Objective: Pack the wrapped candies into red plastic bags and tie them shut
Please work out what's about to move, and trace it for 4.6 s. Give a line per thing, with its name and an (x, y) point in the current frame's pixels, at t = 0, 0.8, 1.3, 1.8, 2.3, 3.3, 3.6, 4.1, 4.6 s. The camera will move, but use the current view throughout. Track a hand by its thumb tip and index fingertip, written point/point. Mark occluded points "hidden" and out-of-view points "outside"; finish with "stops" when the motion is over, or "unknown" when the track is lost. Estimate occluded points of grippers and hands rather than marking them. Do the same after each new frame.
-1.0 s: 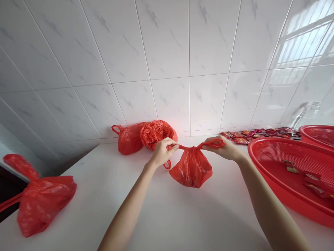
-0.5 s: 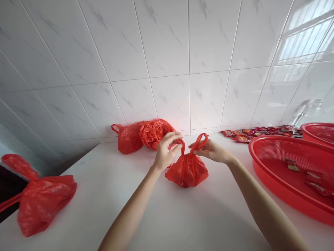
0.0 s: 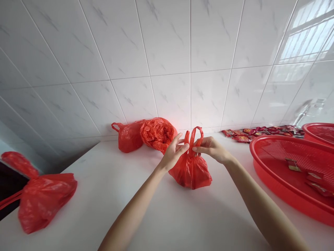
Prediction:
red plastic bag of candies: (191, 170) (198, 170) (188, 167) (188, 164) (186, 166) (184, 170) (182, 177) (184, 173) (182, 178)
left hand: (189, 144)/(183, 133) (200, 155)/(199, 152) (192, 150)/(188, 149) (194, 152)/(189, 150) (192, 147)/(191, 145) (182, 138)/(180, 149) (183, 138)/(186, 146) (185, 138)/(194, 142) (186, 138)/(195, 142)
right hand: (192, 149)/(192, 152) (194, 150)/(194, 148) (188, 165)/(187, 160) (189, 164)/(186, 158) (184, 158)/(187, 156) (189, 162)/(186, 162) (186, 161)/(187, 164) (183, 154)/(186, 157) (184, 160)/(188, 164)

